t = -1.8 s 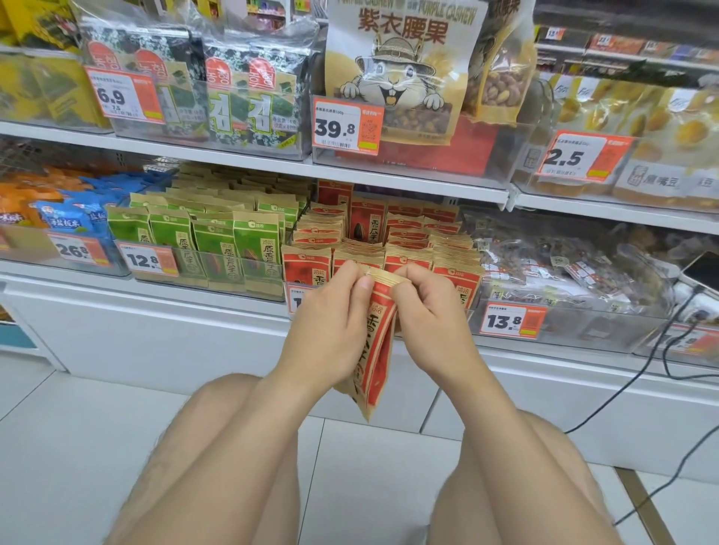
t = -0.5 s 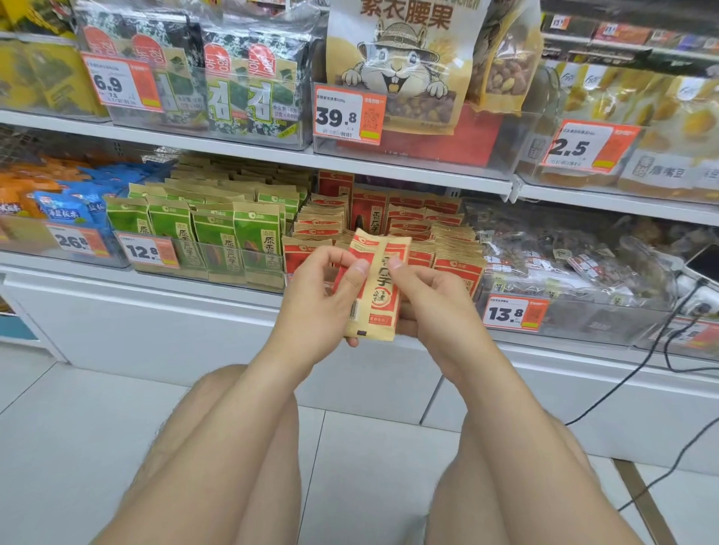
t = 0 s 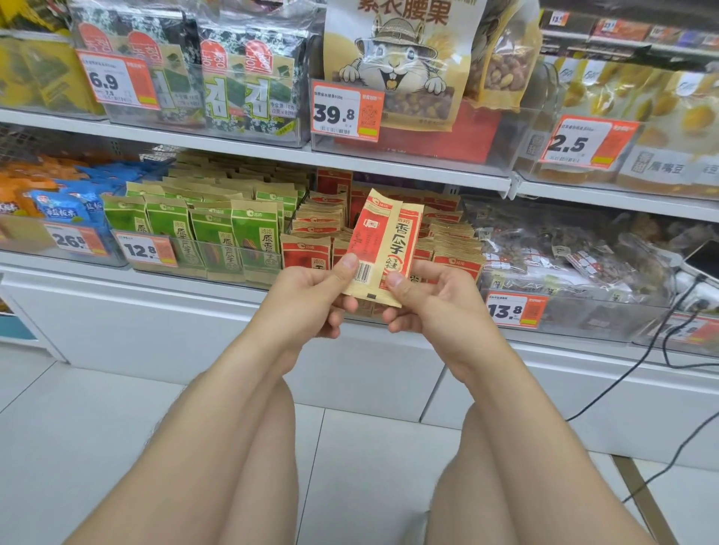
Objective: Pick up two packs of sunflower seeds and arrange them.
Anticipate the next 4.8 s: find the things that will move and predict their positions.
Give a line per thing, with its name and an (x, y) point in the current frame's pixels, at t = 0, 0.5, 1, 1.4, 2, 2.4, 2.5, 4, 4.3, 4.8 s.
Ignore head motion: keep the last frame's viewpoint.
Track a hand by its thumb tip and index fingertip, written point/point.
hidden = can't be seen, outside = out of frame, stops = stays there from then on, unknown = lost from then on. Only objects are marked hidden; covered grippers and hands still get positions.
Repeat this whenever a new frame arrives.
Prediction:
red and tan sunflower seed packs: (381, 248) (385, 244) (356, 245) (363, 250) (341, 291) (360, 298) (360, 298) (378, 280) (392, 261) (356, 206)
left hand: (352, 253)/(362, 292) (353, 262)/(353, 289) (360, 255)/(348, 267) (360, 256)/(361, 275) (347, 249)/(341, 267) (362, 260)/(367, 283) (362, 260)/(365, 283) (365, 265)/(383, 273) (378, 257)/(380, 251) (342, 225)/(334, 212)
right hand: (389, 279)/(389, 272) (383, 281)/(396, 257) (370, 302)/(373, 256) (372, 302)/(375, 263) (355, 320)/(354, 305) (377, 287)/(370, 294) (376, 286)/(370, 294) (377, 287)/(420, 220) (391, 256)/(390, 241) (383, 207)/(374, 190)

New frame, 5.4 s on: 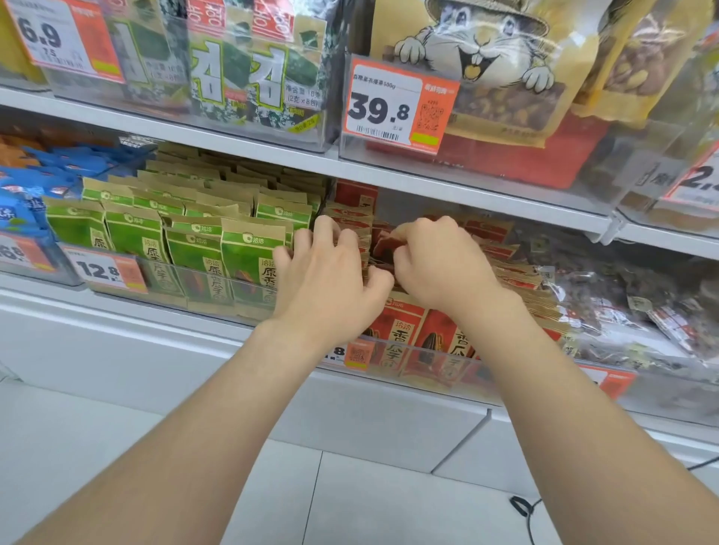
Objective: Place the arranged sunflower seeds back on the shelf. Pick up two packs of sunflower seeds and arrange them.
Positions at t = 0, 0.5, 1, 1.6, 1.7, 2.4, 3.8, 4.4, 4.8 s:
red and tan sunflower seed packs: (395, 229) (395, 229) hidden hidden hidden (452, 215) (415, 335) (437, 342) (410, 297)
left hand: (375, 263)/(352, 257) (372, 262)/(354, 262) (373, 263)/(355, 267) (370, 266)/(355, 268) (369, 266)/(354, 264) (398, 271)/(401, 274) (416, 248)/(445, 269) (433, 266)/(461, 288) (416, 231)/(416, 277)
right hand: (407, 247)/(397, 242) (409, 254)/(396, 250) (389, 236)/(390, 199) (405, 242)/(403, 223) (411, 241)/(403, 226) (505, 220)/(495, 195) (443, 258)/(427, 283) (466, 280)/(430, 293) (424, 301)/(418, 289)

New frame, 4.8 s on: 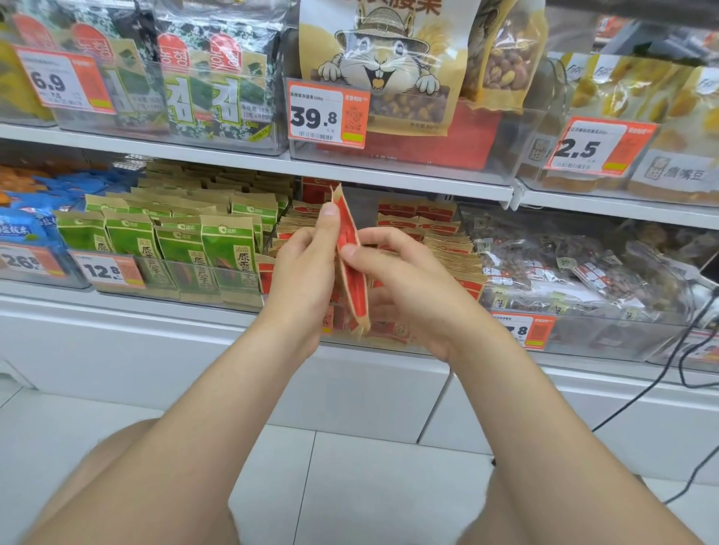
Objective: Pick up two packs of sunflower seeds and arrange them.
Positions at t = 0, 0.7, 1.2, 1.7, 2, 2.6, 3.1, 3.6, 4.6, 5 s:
red and tan sunflower seed packs: (351, 261) (366, 234) (378, 217) (380, 245) (382, 244) (378, 252) (384, 254) (376, 299) (369, 287) (357, 264)
left hand: (335, 202)/(350, 242) (353, 224)/(359, 272) (372, 227)/(353, 248) (343, 237)/(354, 240) (389, 263)/(363, 229) (375, 283)/(353, 245) (375, 276)/(362, 247) (390, 255)/(351, 273) (368, 231)/(365, 257) (341, 208)/(349, 245)
right hand: (344, 251)/(346, 247) (376, 245)/(366, 276) (360, 266)/(386, 291) (384, 261)/(393, 243) (388, 258)/(395, 242) (379, 239)/(381, 231) (395, 234)/(387, 231) (400, 248)/(394, 281) (379, 248)/(369, 250) (361, 277)/(361, 268)

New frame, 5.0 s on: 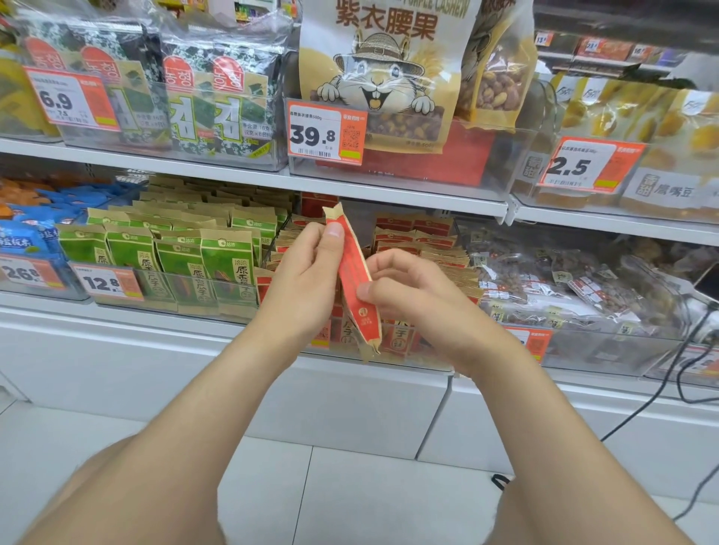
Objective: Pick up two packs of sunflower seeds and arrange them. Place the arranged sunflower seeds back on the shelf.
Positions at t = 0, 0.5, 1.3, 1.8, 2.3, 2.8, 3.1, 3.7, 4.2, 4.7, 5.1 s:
red and tan sunflower seed packs: (354, 279) (376, 250) (392, 282) (376, 279) (350, 228) (346, 228) (344, 228) (341, 229) (341, 232) (352, 239) (348, 242)
left hand: (338, 223)/(346, 259) (366, 260)/(365, 299) (344, 264)/(371, 270) (338, 264)/(350, 260) (344, 295)/(336, 270) (324, 273)/(329, 273) (323, 272)/(329, 273) (325, 281)/(324, 275) (324, 279)/(323, 275) (322, 281)/(322, 278) (339, 273)/(336, 250)
right hand: (357, 291)/(357, 283) (381, 250)/(382, 273) (390, 252)/(427, 222) (388, 269)/(391, 259) (384, 233)/(365, 206) (347, 239)/(353, 242) (347, 248)/(352, 242) (350, 240)/(350, 220) (344, 249)/(356, 212) (374, 230)/(372, 231) (363, 236)/(355, 227)

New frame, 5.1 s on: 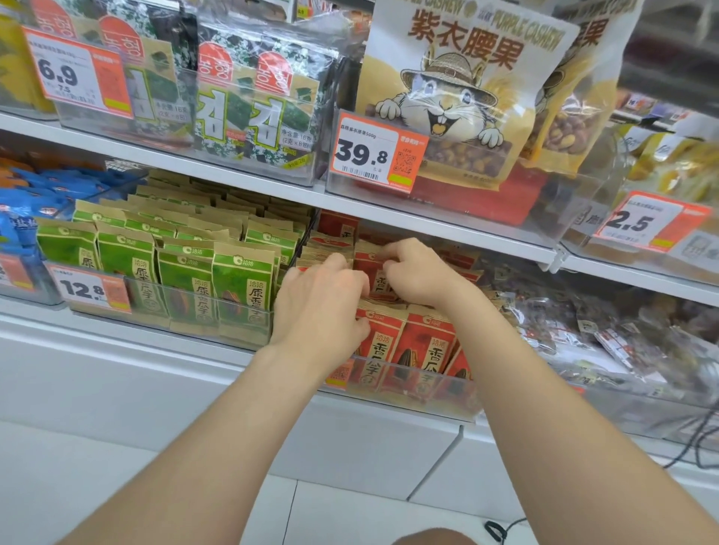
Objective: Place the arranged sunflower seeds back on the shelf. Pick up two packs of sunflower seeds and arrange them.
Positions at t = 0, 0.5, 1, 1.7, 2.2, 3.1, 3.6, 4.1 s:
red and tan sunflower seed packs: (422, 352) (422, 352) (422, 352) (434, 330) (428, 334) (407, 385) (401, 362) (445, 315)
left hand: (372, 309)/(369, 282) (352, 304)/(358, 276) (360, 302)/(388, 277) (418, 311)/(424, 298) (404, 278)/(412, 279) (420, 304)/(439, 319) (408, 278)/(421, 303) (444, 295)/(450, 342)
right hand: (395, 267)/(383, 254) (448, 316)/(414, 285) (438, 306)/(434, 303) (458, 300)/(458, 294) (475, 279)/(462, 275) (445, 308)/(422, 333) (406, 373)/(420, 364) (452, 298)/(445, 340)

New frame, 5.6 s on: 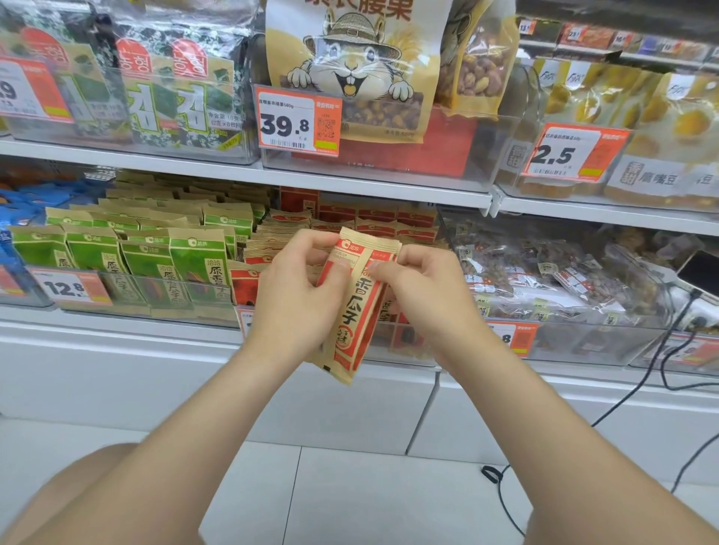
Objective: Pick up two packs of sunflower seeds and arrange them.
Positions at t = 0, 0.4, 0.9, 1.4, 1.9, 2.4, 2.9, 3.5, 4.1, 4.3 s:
red and tan sunflower seed packs: (353, 303) (354, 313) (356, 310) (353, 291) (352, 300) (346, 272) (375, 234) (358, 259) (353, 291) (351, 297)
left hand: (345, 252)/(341, 234) (367, 268)/(344, 243) (341, 255)/(349, 267) (353, 235)/(346, 254) (347, 249)/(358, 271) (341, 228)/(344, 262) (348, 255)/(363, 284) (356, 245)/(351, 257) (328, 243)/(357, 268) (329, 252)/(354, 272)
right hand: (378, 266)/(371, 276) (382, 266)/(373, 286) (380, 260)/(384, 282) (369, 272)/(362, 275) (366, 271)/(362, 281) (345, 292)/(367, 289) (371, 263)/(376, 294) (337, 302)/(387, 298) (375, 260)/(384, 256) (372, 262)/(383, 258)

